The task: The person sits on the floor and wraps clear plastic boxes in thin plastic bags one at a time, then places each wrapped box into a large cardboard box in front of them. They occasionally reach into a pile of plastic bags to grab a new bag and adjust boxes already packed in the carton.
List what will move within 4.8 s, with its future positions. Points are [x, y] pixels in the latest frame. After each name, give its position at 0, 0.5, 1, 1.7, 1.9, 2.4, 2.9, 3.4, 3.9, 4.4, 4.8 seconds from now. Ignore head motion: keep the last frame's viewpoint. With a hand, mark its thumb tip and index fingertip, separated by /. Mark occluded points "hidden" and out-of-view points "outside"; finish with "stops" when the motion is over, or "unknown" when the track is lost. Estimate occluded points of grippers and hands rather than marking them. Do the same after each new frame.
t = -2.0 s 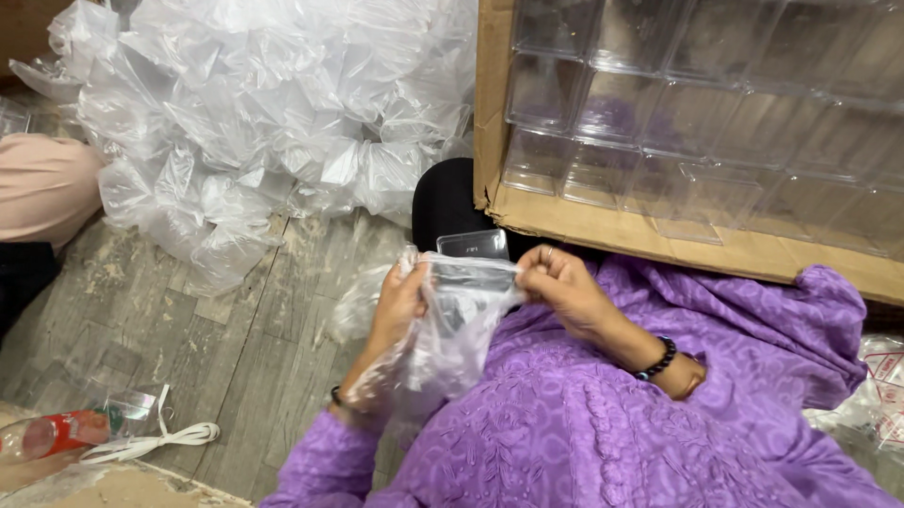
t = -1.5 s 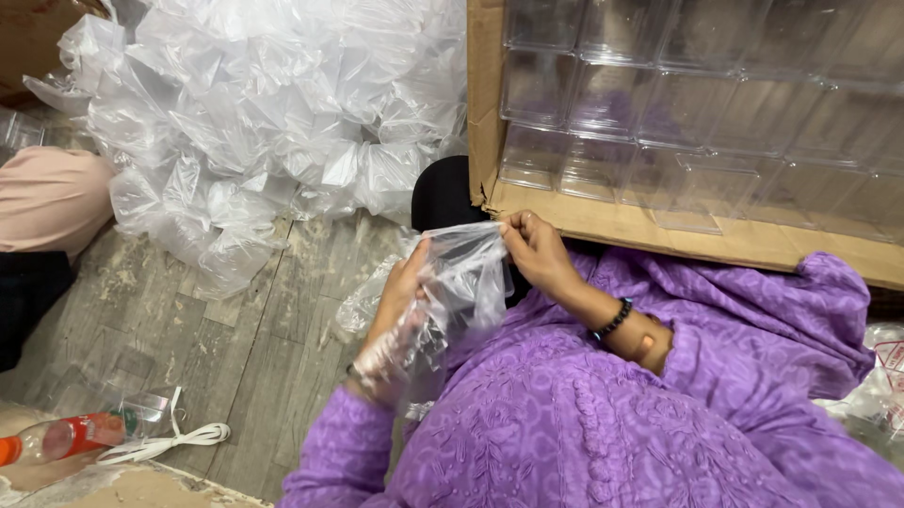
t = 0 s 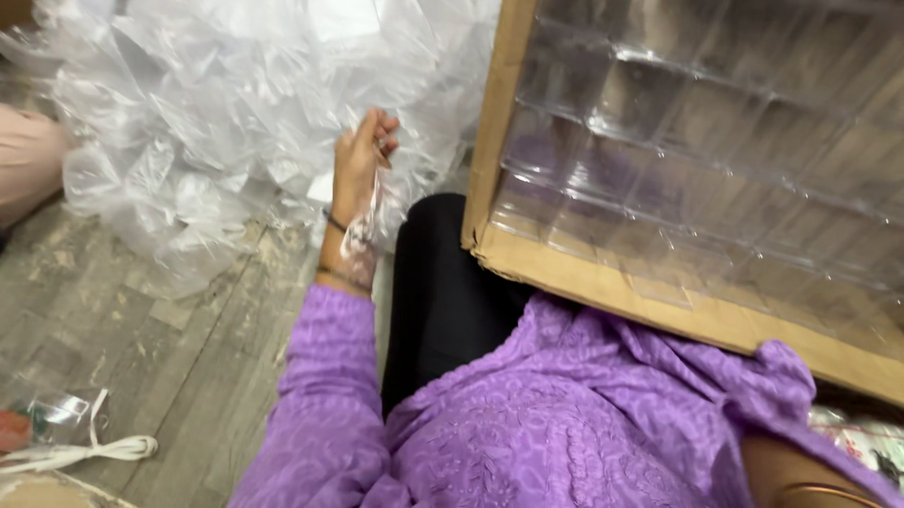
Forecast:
clear plastic box: [661, 265] [661, 265] [661, 265] [661, 265] [661, 265] [661, 265] [643, 269] [596, 333] outside [315, 0] [329, 2]
thin clear plastic bag: [367, 212] [481, 263] [521, 284] [546, 318] [556, 326] [590, 366] [635, 305] [604, 348] [297, 5] [314, 8] [328, 10]
bunch of thin plastic bags: [360, 237] [408, 283] [428, 293] [477, 248] [539, 228] [540, 283] [560, 274] [543, 296] [510, 207] [472, 105] [438, 13]
left hand: [371, 102]/[387, 115] [479, 187]/[506, 193] [531, 219]/[555, 223] [580, 281]/[575, 273] [588, 270]/[582, 283] [545, 311]/[551, 310] [609, 235]/[603, 249] [580, 297]/[595, 302] outside/[290, 47] outside outside

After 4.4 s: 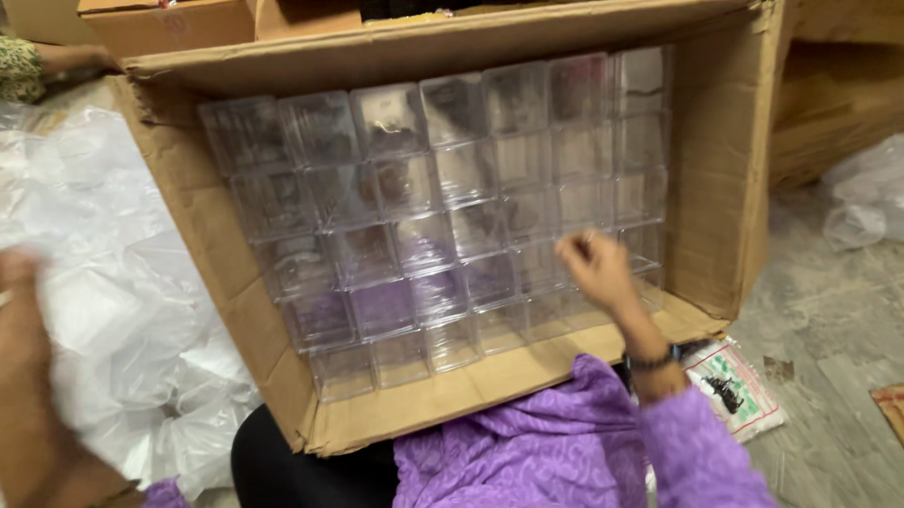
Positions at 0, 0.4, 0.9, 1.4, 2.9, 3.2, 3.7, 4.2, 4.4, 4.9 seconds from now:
clear plastic box: [32, 318] [50, 312] [72, 306] stops
thin clear plastic bag: [32, 326] [50, 320] [72, 313] stops
bunch of thin plastic bags: [256, 311] [182, 259] [160, 268] hidden hidden hidden [244, 473] [523, 268] [550, 248] [466, 306]
row of clear plastic boxes: [421, 116] [414, 119] [421, 119] [462, 168] [489, 350] [498, 346] stops
clear plastic box: hidden hidden hidden hidden hidden [713, 282] [654, 316] [728, 370] [729, 393] [670, 305]
left hand: [111, 246]/[83, 243] [284, 152]/[214, 151] [283, 138]/[223, 138] [270, 198]/[219, 182] [302, 424]/[274, 421] [285, 413]/[274, 416] [365, 397]/[343, 374] [641, 269]/[641, 259] [650, 266]/[649, 265] [489, 254]/[481, 254]
right hand: [559, 244]/[563, 246] [541, 92]/[601, 56] [552, 94]/[611, 45] [630, 158]/[656, 118] [662, 133]/[695, 129] [684, 305]/[747, 267] [611, 347]/[660, 309] [678, 379]/[760, 357] [685, 410]/[764, 390] [636, 322]/[683, 286]

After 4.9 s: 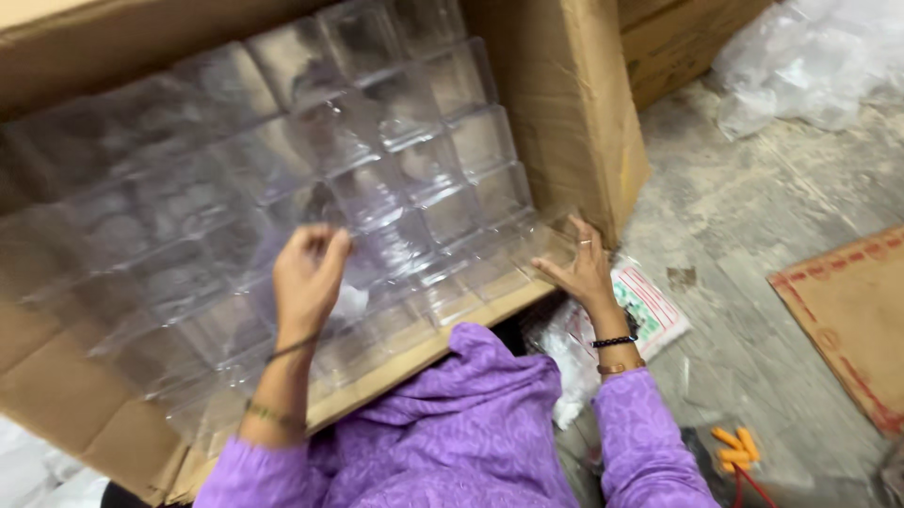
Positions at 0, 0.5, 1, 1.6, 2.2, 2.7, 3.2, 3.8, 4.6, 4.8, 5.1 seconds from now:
bunch of thin plastic bags: [336, 299] [311, 337] [344, 70] [300, 275] [232, 457] outside outside outside outside outside [200, 491]
clear plastic box: hidden [447, 287] [513, 388] [459, 296] [358, 409] [332, 454] [331, 481] [340, 462] [338, 441] [341, 460] [333, 457]
left hand: [347, 238]/[342, 239] [424, 286]/[420, 277] [462, 32]/[464, 38] [416, 265]/[406, 229] [345, 445]/[317, 340] outside/[325, 406] outside/[320, 438] outside/[337, 416] [353, 473]/[334, 400] [328, 447]/[346, 393] [298, 454]/[332, 388]
right hand: [538, 264]/[577, 218] [465, 294]/[463, 275] [509, 424]/[518, 373] [444, 340]/[464, 273] [392, 451]/[398, 368] [368, 506]/[357, 415] outside/[347, 445] [379, 506]/[369, 427] [369, 481]/[371, 406] [377, 502]/[353, 417] [374, 505]/[340, 428]

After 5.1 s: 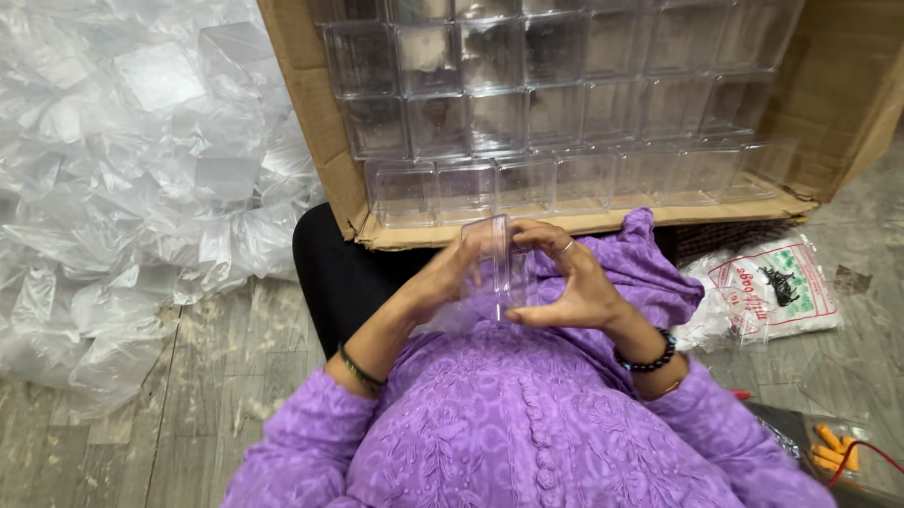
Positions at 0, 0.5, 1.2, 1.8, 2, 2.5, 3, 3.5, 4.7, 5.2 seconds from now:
bunch of thin plastic bags: [373, 249] [326, 188] [268, 112] [285, 117] [292, 119] [309, 123] [352, 321] [306, 300] [486, 129] [443, 135]
clear plastic box: [493, 265] [499, 240] outside outside outside outside [773, 180] [767, 177] [774, 161] [774, 161]
row of clear plastic boxes: outside outside outside outside outside outside [546, 180] [544, 197] [565, 185] [565, 185]
left hand: [480, 243]/[496, 219] [495, 249]/[490, 184] [357, 18]/[292, 18] [379, 19]/[293, 3] [373, 19]/[291, 2] [361, 6]/outside [408, 204]/[310, 180] [414, 225]/[330, 201] [604, 168]/[602, 151] [601, 137]/[565, 126]
right hand: [514, 317]/[516, 241] [524, 265]/[529, 202] outside outside outside outside [749, 211]/[792, 165] [738, 208]/[812, 164] [662, 261]/[681, 245] [627, 272]/[690, 238]

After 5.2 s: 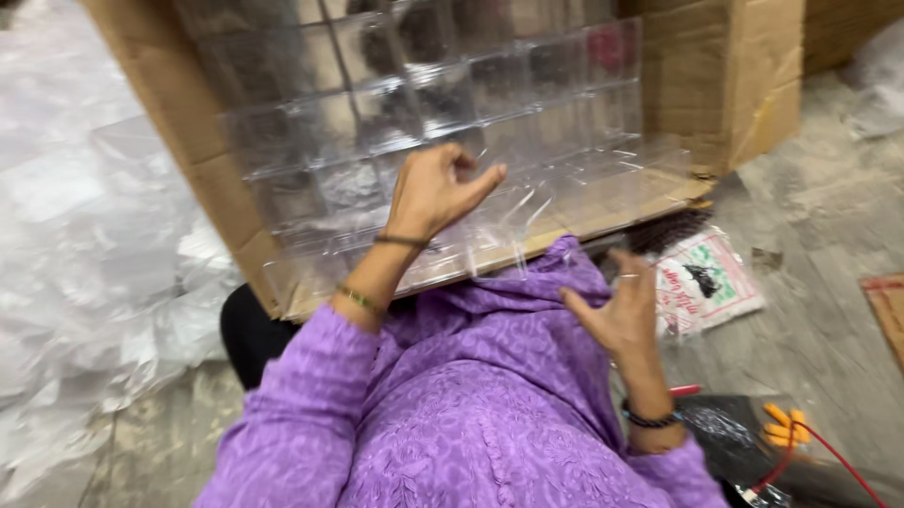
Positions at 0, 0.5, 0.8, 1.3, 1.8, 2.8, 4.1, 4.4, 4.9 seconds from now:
bunch of thin plastic bags: [353, 198] [321, 333] [324, 313] [330, 326] [329, 356] [351, 351] [364, 213] [353, 225] [358, 227]
clear plastic box: [590, 275] [433, 283] [426, 285] [437, 290] [426, 313] [449, 294] [553, 215] stops
left hand: [501, 176]/[470, 169] [423, 314]/[402, 208] [432, 328]/[417, 222] [473, 348]/[442, 246] [459, 338]/[437, 258] [475, 316]/[465, 262] [489, 216]/[485, 198] [466, 209]/[478, 198] [480, 213]/[480, 200]
right hand: [560, 294]/[608, 252] [435, 328]/[464, 249] [445, 344]/[465, 262] [470, 354]/[489, 275] [458, 384]/[460, 282] [452, 301]/[437, 248] [553, 226]/[592, 194] [544, 227]/[580, 198] [520, 258]/[560, 213]

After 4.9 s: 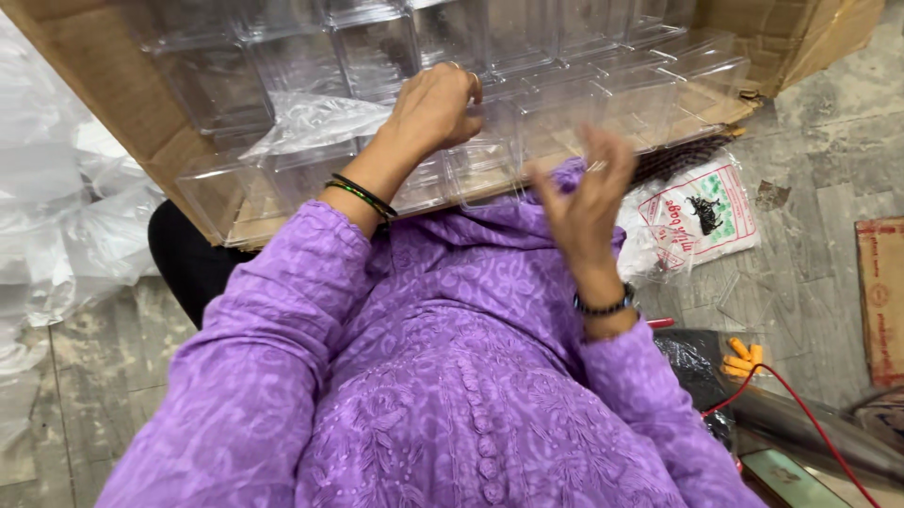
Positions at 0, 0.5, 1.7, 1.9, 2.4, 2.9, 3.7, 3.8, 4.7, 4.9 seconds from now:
bunch of thin plastic bags: [318, 124] [300, 129] [272, 301] [271, 308] [282, 303] [276, 305] [268, 306] [265, 311] hidden hidden
clear plastic box: hidden [493, 88] [410, 253] [410, 262] [413, 263] [411, 261] [399, 264] [397, 265] [397, 253] [404, 249]
left hand: [471, 118]/[472, 99] [486, 94]/[479, 60] [424, 304]/[406, 208] [429, 316]/[408, 221] [421, 311]/[407, 216] [428, 315]/[414, 225] [419, 315]/[403, 229] [413, 317]/[399, 229] [383, 230]/[418, 199] [377, 213]/[417, 197]
right hand: [514, 181]/[570, 129] [585, 180]/[603, 141] [433, 310]/[444, 214] [430, 315]/[440, 220] [431, 315]/[447, 235] [434, 313]/[448, 234] [427, 318]/[438, 241] [429, 321]/[439, 243] [438, 309]/[422, 215] [442, 299]/[426, 224]

